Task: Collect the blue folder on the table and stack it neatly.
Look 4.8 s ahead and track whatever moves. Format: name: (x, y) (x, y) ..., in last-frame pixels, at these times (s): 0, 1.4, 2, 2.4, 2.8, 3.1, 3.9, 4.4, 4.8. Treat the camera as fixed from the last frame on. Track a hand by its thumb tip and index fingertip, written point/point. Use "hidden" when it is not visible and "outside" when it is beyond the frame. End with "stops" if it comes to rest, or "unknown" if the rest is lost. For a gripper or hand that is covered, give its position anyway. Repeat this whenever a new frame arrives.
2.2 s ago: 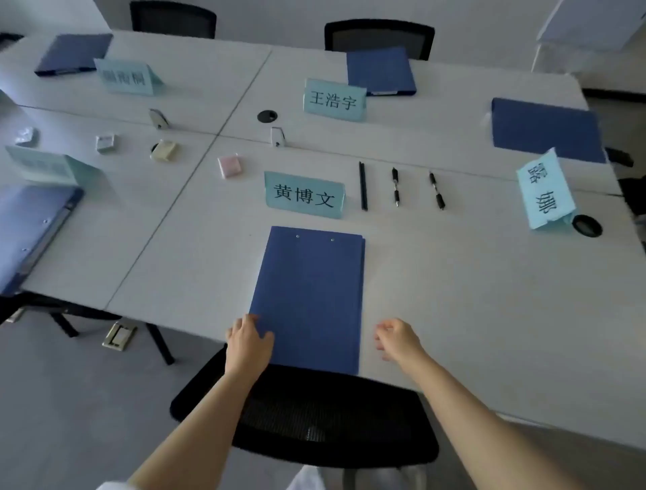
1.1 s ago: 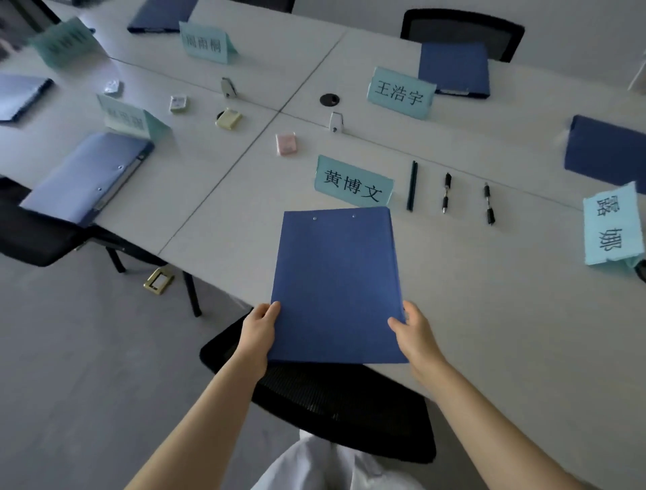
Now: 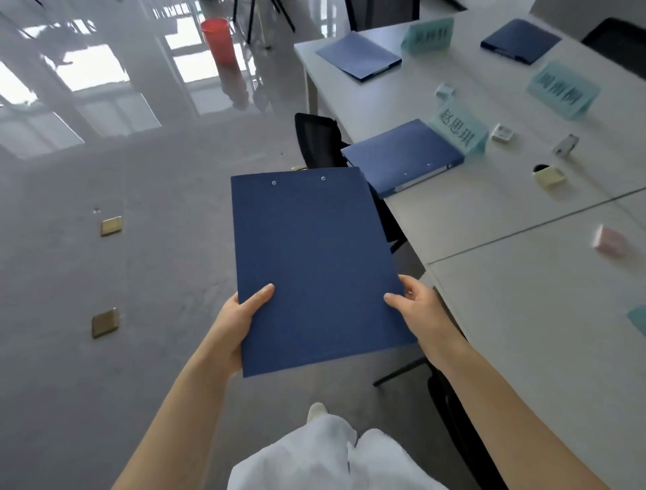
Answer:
blue folder: (315, 269) (263, 126) (248, 113) (226, 101) (210, 84) hidden hidden hidden hidden
blue folder with spine label: (403, 157) (403, 158) (375, 121) (299, 85) (237, 101) (227, 86) (219, 36) (252, 20) (279, 4)
left hand: (273, 285)/(277, 283) (240, 126)/(242, 135) (228, 110)/(231, 121) (199, 91)/(210, 107) (187, 79)/(195, 90) (194, 64)/(198, 73) outside/(190, 10) outside outside
right hand: (387, 289)/(379, 277) (384, 165)/(384, 186) (353, 117)/(356, 132) (300, 93)/(302, 91) (256, 87)/(261, 87) (247, 62)/(251, 63) (232, 5)/(231, 17) outside outside

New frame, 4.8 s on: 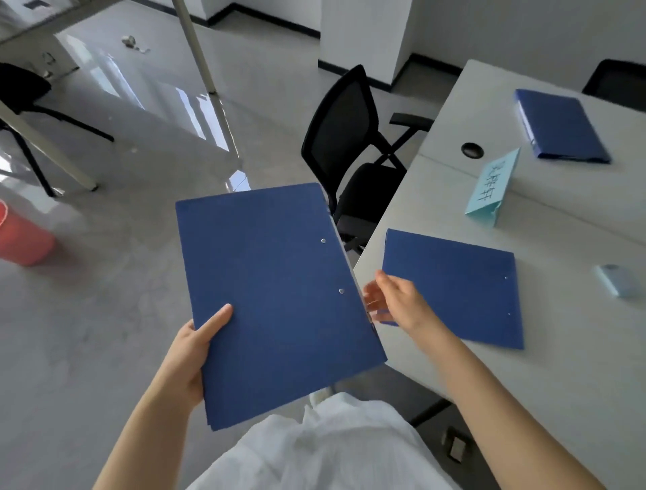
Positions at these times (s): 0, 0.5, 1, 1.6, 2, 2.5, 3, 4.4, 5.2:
blue folder with spine label: (275, 300) (228, 223) (225, 167) (249, 155) (250, 153) (249, 132) (230, 123) hidden hidden
blue folder: (454, 287) (451, 290) (406, 276) (408, 275) (414, 235) (324, 121) (287, 131) (294, 23) outside
left hand: (232, 306)/(241, 307) (195, 214)/(204, 225) (198, 149)/(206, 161) (225, 136)/(232, 148) (228, 135)/(234, 146) (222, 109)/(231, 126) (202, 93)/(216, 116) outside outside
right hand: (376, 272)/(367, 295) (367, 285)/(389, 275) (329, 251)/(348, 248) (344, 268)/(336, 280) (366, 213)/(369, 210) (313, 122)/(313, 115) (303, 135)/(300, 128) (316, 5)/(315, 13) outside

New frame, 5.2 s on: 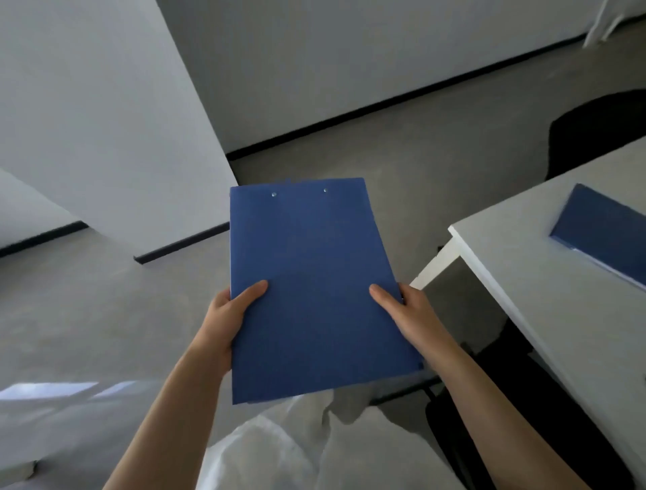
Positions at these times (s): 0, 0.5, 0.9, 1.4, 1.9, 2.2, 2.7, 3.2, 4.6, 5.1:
blue folder: (315, 288) (339, 174) (392, 117) (457, 83) (508, 54) (537, 67) (546, 75) (546, 72) (559, 34) hidden
blue folder with spine label: (606, 232) (606, 232) (606, 232) (632, 243) (624, 257) (616, 259) (568, 226) (571, 224) (597, 79) (568, 37)
left hand: (268, 284)/(270, 286) (308, 156)/(310, 160) (372, 94)/(368, 101) (446, 59)/(439, 70) (507, 27)/(500, 39) (535, 43)/(528, 54) (547, 48)/(538, 62) (546, 47)/(536, 61) (564, 8)/(551, 30) outside
right hand: (369, 286)/(367, 295) (411, 193)/(390, 208) (488, 175)/(467, 189) (551, 189)/(563, 209) (553, 198)/(566, 213) (550, 202)/(566, 218) (524, 196)/(516, 195) (534, 180)/(524, 197) (630, 30)/(632, 45) outside/(629, 4)

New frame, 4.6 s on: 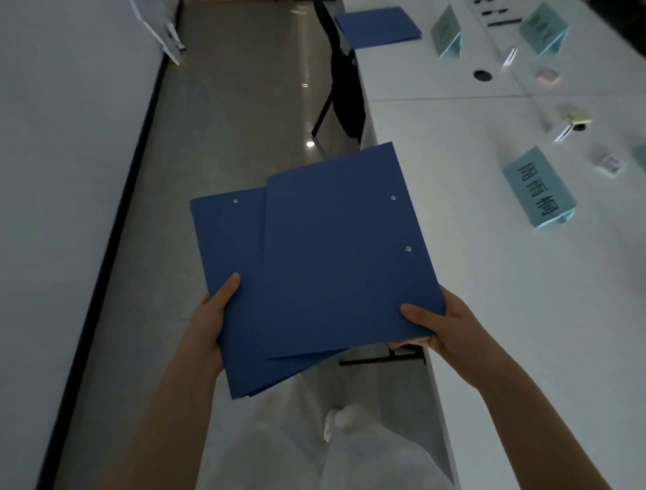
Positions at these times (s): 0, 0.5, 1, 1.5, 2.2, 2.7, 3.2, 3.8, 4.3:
blue folder with spine label: (346, 255) (184, 145) (208, 67) (250, 3) outside outside outside outside outside
blue folder: (378, 26) (378, 26) (378, 26) (378, 26) (378, 26) (379, 29) (380, 32) outside outside
left hand: (243, 275)/(248, 278) (168, 178)/(177, 192) (194, 107)/(199, 116) (229, 36)/(233, 47) outside outside outside outside outside
right hand: (401, 307)/(394, 280) (264, 184)/(284, 178) (286, 83)/(281, 102) (298, 25)/(294, 47) outside unknown

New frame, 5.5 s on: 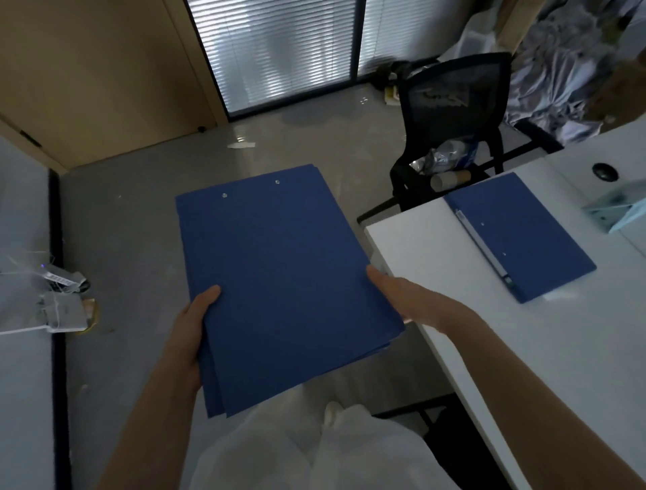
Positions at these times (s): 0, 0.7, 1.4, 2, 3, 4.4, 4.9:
blue folder: (283, 286) (297, 159) (364, 96) (393, 73) (417, 78) (431, 32) hidden
blue folder with spine label: (519, 235) (519, 235) (519, 235) (519, 235) (511, 223) (470, 24) (473, 13)
left hand: (224, 286)/(232, 288) (250, 111)/(257, 116) (343, 45)/(344, 57) (382, 14)/(384, 23) (424, 22)/(426, 31) outside outside
right hand: (364, 264)/(353, 286) (338, 131)/(341, 139) (407, 60)/(407, 79) (438, 137)/(423, 138) (456, 181)/(456, 176) (459, 11)/(465, 14) (472, 16)/(468, 28)

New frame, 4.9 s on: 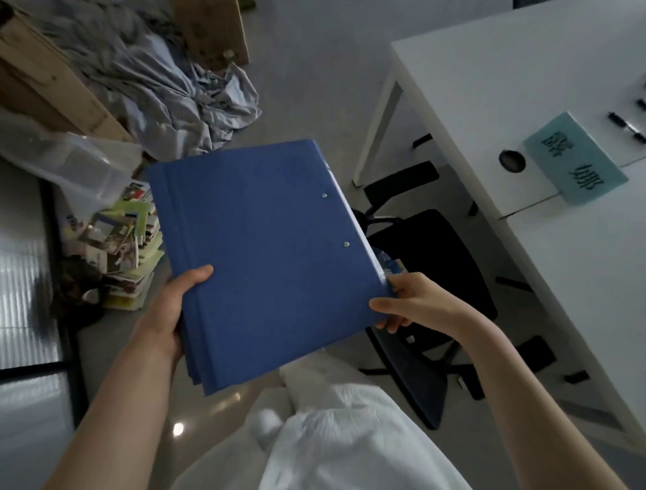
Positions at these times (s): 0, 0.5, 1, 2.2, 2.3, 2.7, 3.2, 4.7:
blue folder with spine label: (278, 263) (273, 143) (238, 43) outside outside outside outside (501, 24)
left hand: (211, 265)/(217, 259) (221, 117)/(227, 126) outside/(200, 8) outside outside outside outside (515, 10)/(523, 33)
right hand: (369, 301)/(376, 305) (334, 121)/(318, 146) (276, 26)/(273, 56) outside outside outside outside (481, 22)/(478, 48)

